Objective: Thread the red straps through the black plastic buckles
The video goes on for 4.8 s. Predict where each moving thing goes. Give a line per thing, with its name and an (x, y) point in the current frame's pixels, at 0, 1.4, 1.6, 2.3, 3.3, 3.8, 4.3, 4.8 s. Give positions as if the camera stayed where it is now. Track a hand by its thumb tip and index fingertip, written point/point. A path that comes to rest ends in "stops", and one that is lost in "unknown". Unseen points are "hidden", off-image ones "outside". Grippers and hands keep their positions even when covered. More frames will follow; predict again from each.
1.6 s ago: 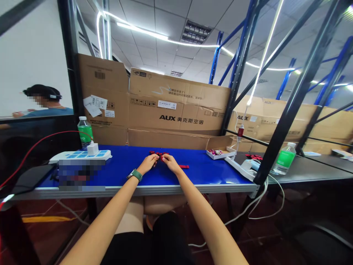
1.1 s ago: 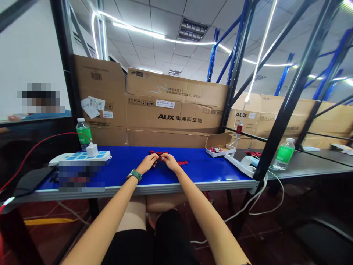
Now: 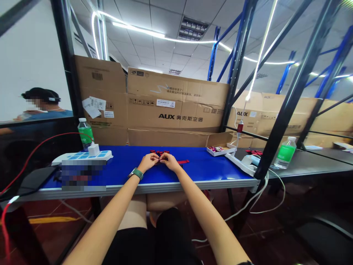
plain red strap: (183, 162) (183, 162) (183, 162) (183, 162) (166, 166) (166, 162) (138, 165) (136, 169)
left hand: (159, 161)/(158, 158) (160, 159)/(160, 158) (160, 159)/(159, 156) (151, 157)/(152, 154) (164, 164)/(165, 166) (169, 164)/(168, 164) (168, 164)/(167, 163) (163, 158)/(165, 155)
right hand: (161, 161)/(160, 160) (163, 159)/(163, 157) (163, 158)/(162, 155) (157, 162)/(157, 156) (185, 171)/(183, 167) (173, 152)/(171, 151) (169, 154)/(169, 153) (167, 156)/(167, 158)

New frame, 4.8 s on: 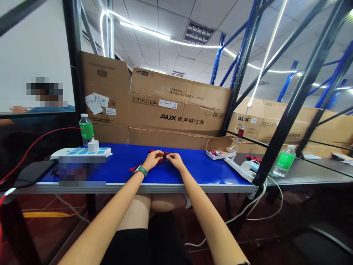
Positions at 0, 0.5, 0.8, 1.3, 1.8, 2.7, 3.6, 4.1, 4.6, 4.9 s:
plain red strap: (136, 168) (135, 169) (134, 169) (134, 170) (163, 161) (163, 161) (162, 162) (162, 163) hidden hidden
right hand: (167, 156)/(166, 159) (166, 159)/(167, 162) (166, 156)/(166, 159) (165, 158)/(166, 159) (177, 154)/(177, 153) (165, 157)/(164, 159) (166, 158)/(166, 158) (165, 157)/(165, 158) (168, 152)/(171, 150) (167, 154)/(167, 151)

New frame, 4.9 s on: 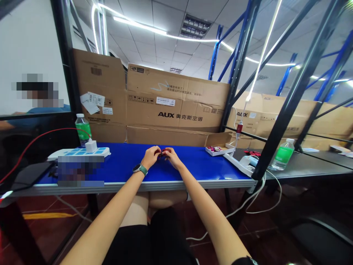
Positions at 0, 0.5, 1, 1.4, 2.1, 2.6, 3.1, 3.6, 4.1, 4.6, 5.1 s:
right hand: (165, 151)/(166, 149) (166, 151)/(171, 147) (169, 148)/(167, 145) (165, 150)/(165, 148) (165, 152)/(165, 152) (164, 153)/(166, 154) (165, 153)/(165, 154) (164, 155)/(162, 155) (164, 151)/(164, 151) stops

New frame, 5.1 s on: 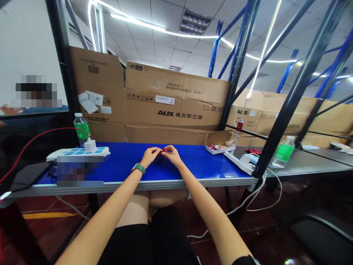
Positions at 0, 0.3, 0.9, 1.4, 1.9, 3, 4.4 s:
left hand: (161, 150)/(163, 151) (163, 153)/(164, 153) (163, 151)/(163, 150) (157, 150)/(158, 151) (153, 156)/(155, 153) (153, 156)/(154, 155) (150, 156)/(149, 154)
right hand: (163, 153)/(165, 149) (165, 150)/(166, 150) (166, 148)/(168, 148) (162, 152)/(162, 151) (179, 150)/(179, 150) (176, 150)/(175, 147) (177, 153)/(179, 146)

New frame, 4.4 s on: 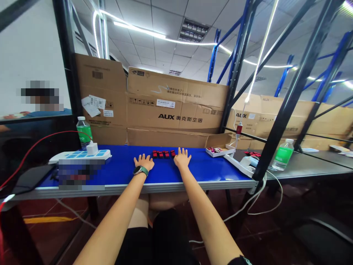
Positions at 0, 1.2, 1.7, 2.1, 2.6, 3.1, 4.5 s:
left hand: (151, 159)/(150, 156) (152, 159)/(155, 155) (155, 157)/(154, 157) (163, 157)/(165, 154) (164, 160)/(170, 155) (161, 156)/(164, 152) (160, 156)/(164, 151)
right hand: (177, 156)/(179, 149) (177, 158)/(181, 156) (175, 155)/(177, 151) (168, 156)/(166, 154) (170, 159)/(167, 155) (175, 152)/(173, 152) (182, 153)/(186, 147)

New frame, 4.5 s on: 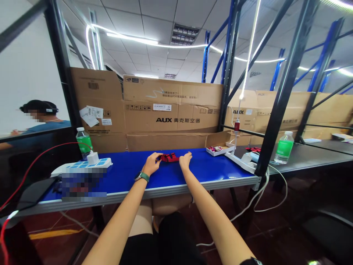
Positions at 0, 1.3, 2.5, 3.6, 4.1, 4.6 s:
plain red strap: (173, 160) (145, 154) (144, 159) (136, 169) stops
left hand: (160, 160)/(163, 155) (130, 157)/(129, 154) (145, 164)/(145, 164) (161, 162)/(163, 159) (162, 164)/(162, 160) (160, 161)/(159, 158)
right hand: (182, 155)/(186, 148) (167, 165)/(167, 159) (162, 166)/(161, 164) (168, 159)/(166, 159) (167, 159)/(166, 161) unknown

